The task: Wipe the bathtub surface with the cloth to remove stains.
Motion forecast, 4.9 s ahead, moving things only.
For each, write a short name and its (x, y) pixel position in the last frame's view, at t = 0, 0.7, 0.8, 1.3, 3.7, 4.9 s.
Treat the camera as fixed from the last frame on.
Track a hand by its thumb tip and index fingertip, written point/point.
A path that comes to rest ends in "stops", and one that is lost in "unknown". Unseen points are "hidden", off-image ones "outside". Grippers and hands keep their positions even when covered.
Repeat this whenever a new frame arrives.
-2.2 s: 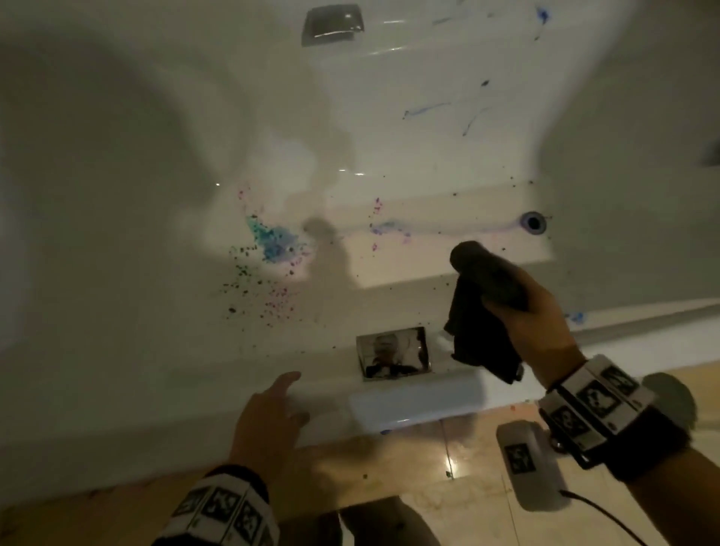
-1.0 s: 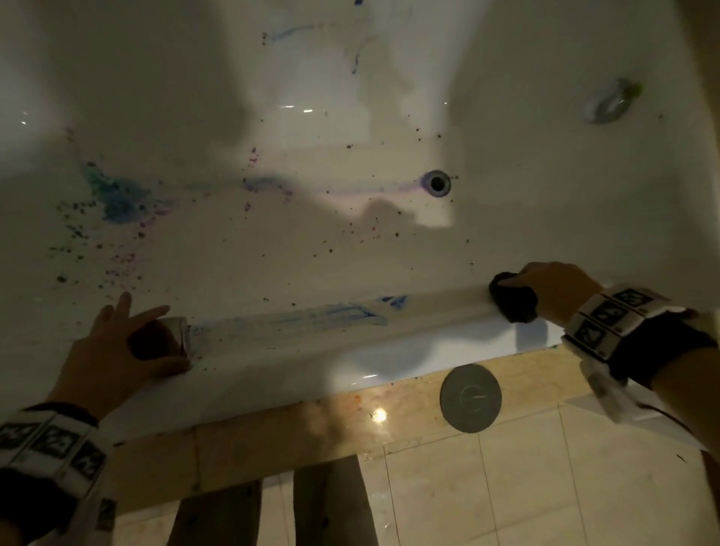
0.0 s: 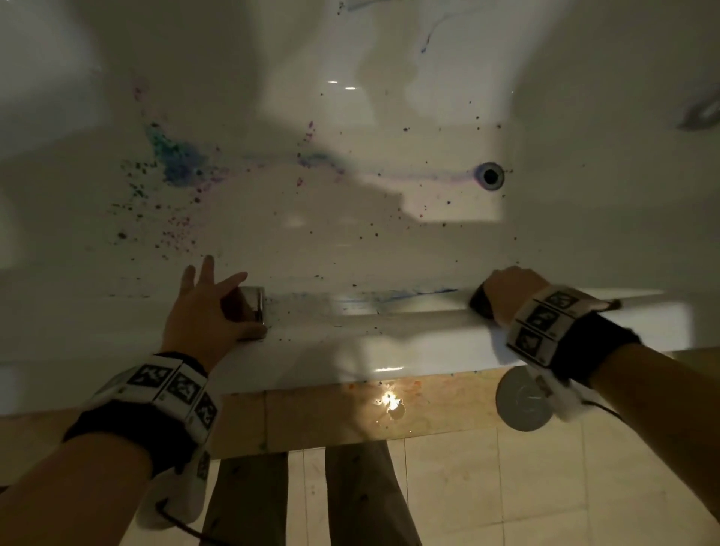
dark gray cloth: (483, 302) (394, 263) (430, 280) (306, 316) (280, 344) (316, 301)
left hand: (266, 325)/(243, 265) (268, 324)/(245, 266) (267, 324)/(245, 265) (268, 324)/(246, 266) (251, 305)/(252, 263) (201, 256)/(218, 261)
right hand: (475, 300)/(491, 309) (376, 270)/(393, 268) (416, 283)/(432, 281) (301, 315)/(297, 294) (302, 401)/(259, 362) (327, 302)/(292, 300)

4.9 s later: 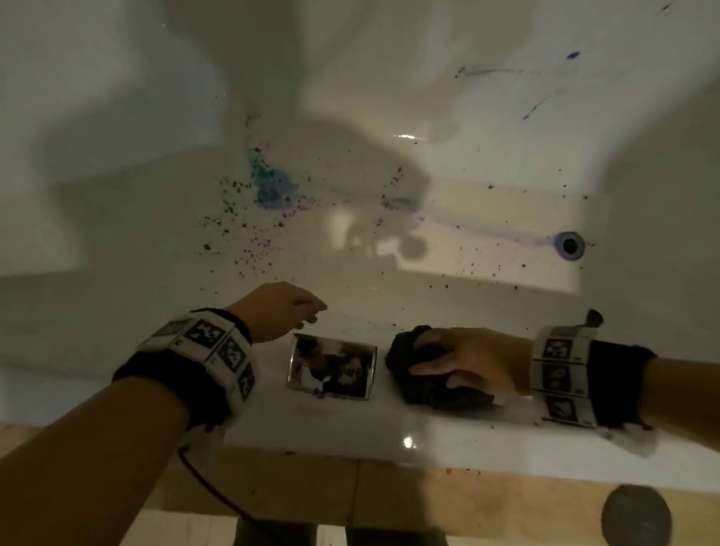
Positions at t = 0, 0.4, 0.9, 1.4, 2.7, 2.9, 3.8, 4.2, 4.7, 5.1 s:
dark gray cloth: (425, 369) (419, 367) (334, 334) (240, 310) (259, 360) (240, 349) (292, 383) (294, 384) (519, 415) (583, 410)
left hand: (322, 304)/(329, 308) (264, 372)/(247, 331) (238, 376)/(239, 330) (170, 351)/(163, 324) (124, 348)/(128, 333) (125, 345)/(128, 326) (170, 404)/(178, 369) (170, 408)/(179, 374) (422, 432)/(423, 386) (418, 426)/(417, 391)
right hand: (437, 373)/(398, 362) (431, 370)/(386, 366) (355, 349)/(314, 346) (228, 297)/(215, 299) (245, 345)/(235, 358) (217, 348)/(222, 346) (273, 397)/(282, 354) (268, 436)/(279, 379) (520, 449)/(523, 385) (586, 434)/(589, 395)

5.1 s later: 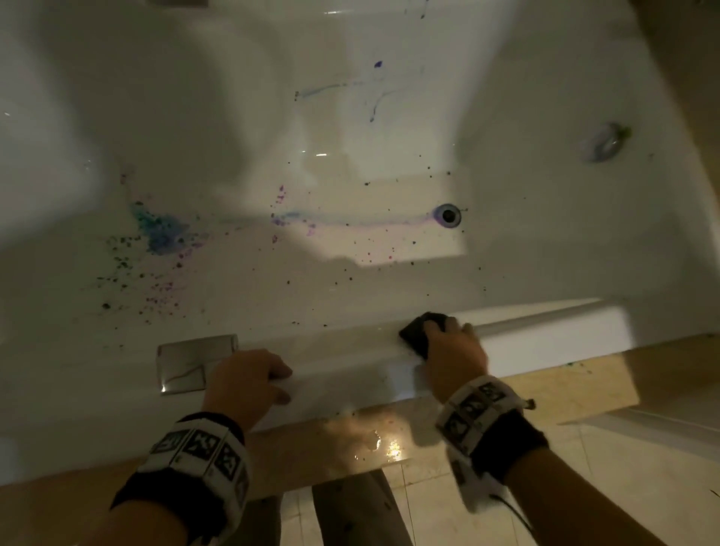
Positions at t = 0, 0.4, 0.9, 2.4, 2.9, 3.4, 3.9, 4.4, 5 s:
dark gray cloth: (423, 334) (322, 354) (338, 375) hidden hidden hidden outside stops
left hand: (289, 390)/(288, 363) (277, 389)/(264, 371) (242, 384)/(260, 367) unknown
right hand: (426, 352)/(428, 322) (330, 344)/(323, 334) (332, 394)/(342, 354) unknown

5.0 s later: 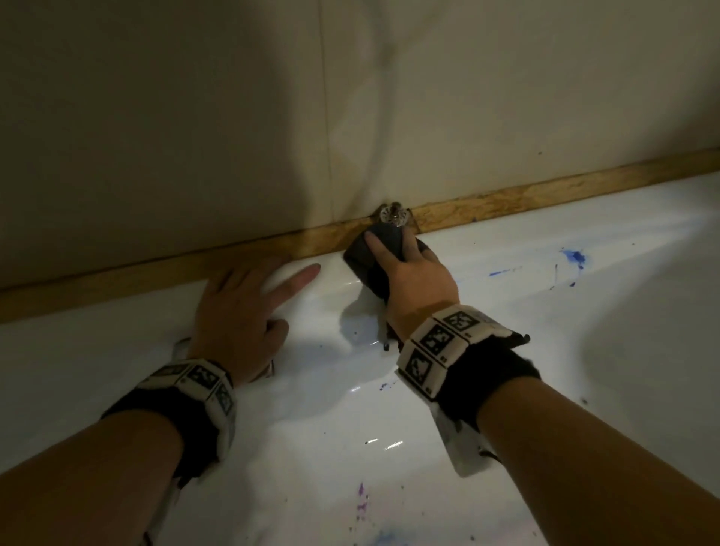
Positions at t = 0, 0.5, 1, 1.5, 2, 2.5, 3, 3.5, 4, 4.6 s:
dark gray cloth: (377, 259) (455, 244) (611, 271) (447, 316) (534, 270) (499, 238) (473, 250) (419, 332) (351, 338) (299, 380)
left hand: (277, 321)/(310, 267) (276, 317)/(308, 268) (278, 313)/(302, 266) (278, 315)/(302, 266) (279, 312)/(302, 266) (276, 312)/(301, 265) (275, 313)/(299, 263) stops
right hand: (380, 294)/(362, 228) (461, 259)/(447, 212) (613, 268)/(635, 246) (452, 335)/(435, 301) (538, 285)/(559, 235) (513, 255)/(509, 207) (477, 264)/(467, 219) (429, 363)/(419, 317) (352, 374)/(338, 333) (295, 395)/(281, 394)

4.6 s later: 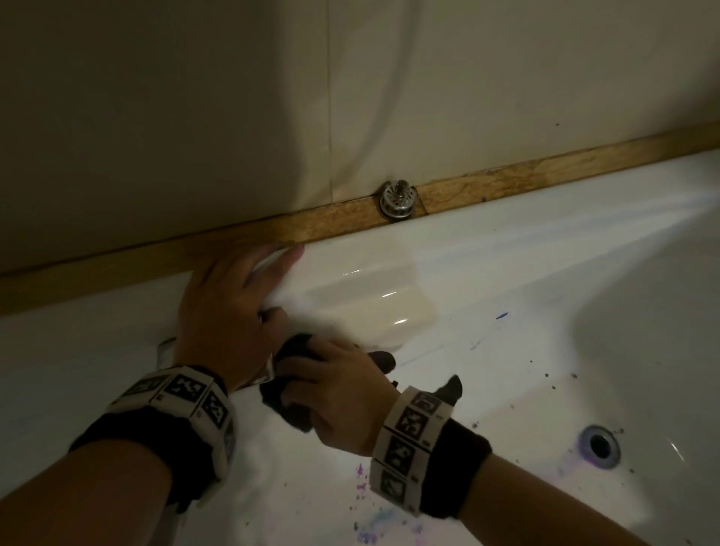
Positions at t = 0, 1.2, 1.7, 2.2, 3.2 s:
dark gray cloth: (302, 377) (337, 264) (446, 269) (545, 273) (331, 325)
right hand: (299, 396)/(282, 393) (344, 309)/(328, 254) unknown

